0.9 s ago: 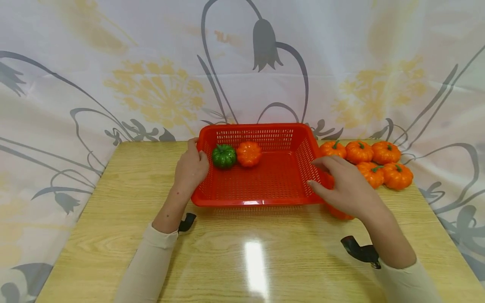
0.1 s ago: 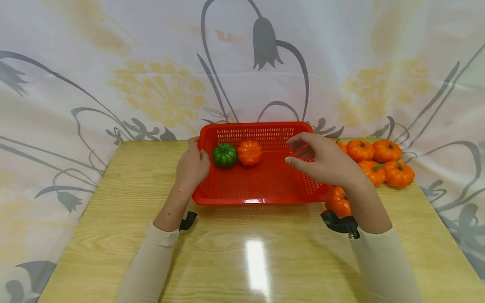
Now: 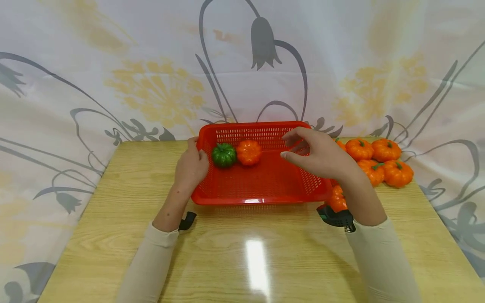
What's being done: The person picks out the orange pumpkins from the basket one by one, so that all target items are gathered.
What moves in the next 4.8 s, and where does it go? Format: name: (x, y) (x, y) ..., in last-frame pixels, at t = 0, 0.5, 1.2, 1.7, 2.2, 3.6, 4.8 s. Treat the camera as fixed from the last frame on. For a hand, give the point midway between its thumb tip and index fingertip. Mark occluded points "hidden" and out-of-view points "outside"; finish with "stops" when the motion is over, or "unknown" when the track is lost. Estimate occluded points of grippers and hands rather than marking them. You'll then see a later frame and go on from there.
orange toy pumpkin: (249, 152) (249, 152) (249, 152) (248, 153) (249, 154) (250, 148) (271, 161)
right hand: (285, 149) (266, 136) (258, 142) (253, 146) (252, 146) (254, 141) (277, 161)

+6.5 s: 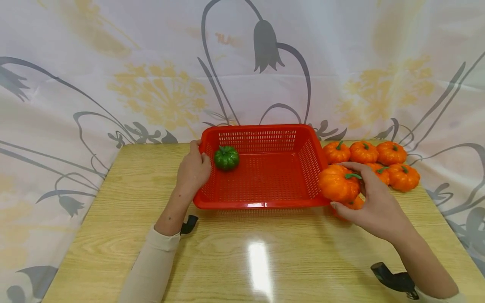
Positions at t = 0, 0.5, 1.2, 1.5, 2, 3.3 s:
orange toy pumpkin: (339, 183) (368, 189) (381, 194) (381, 197) (381, 202) (381, 204)
right hand: (336, 185) (363, 188) (382, 194) (384, 199) (383, 204) (383, 186)

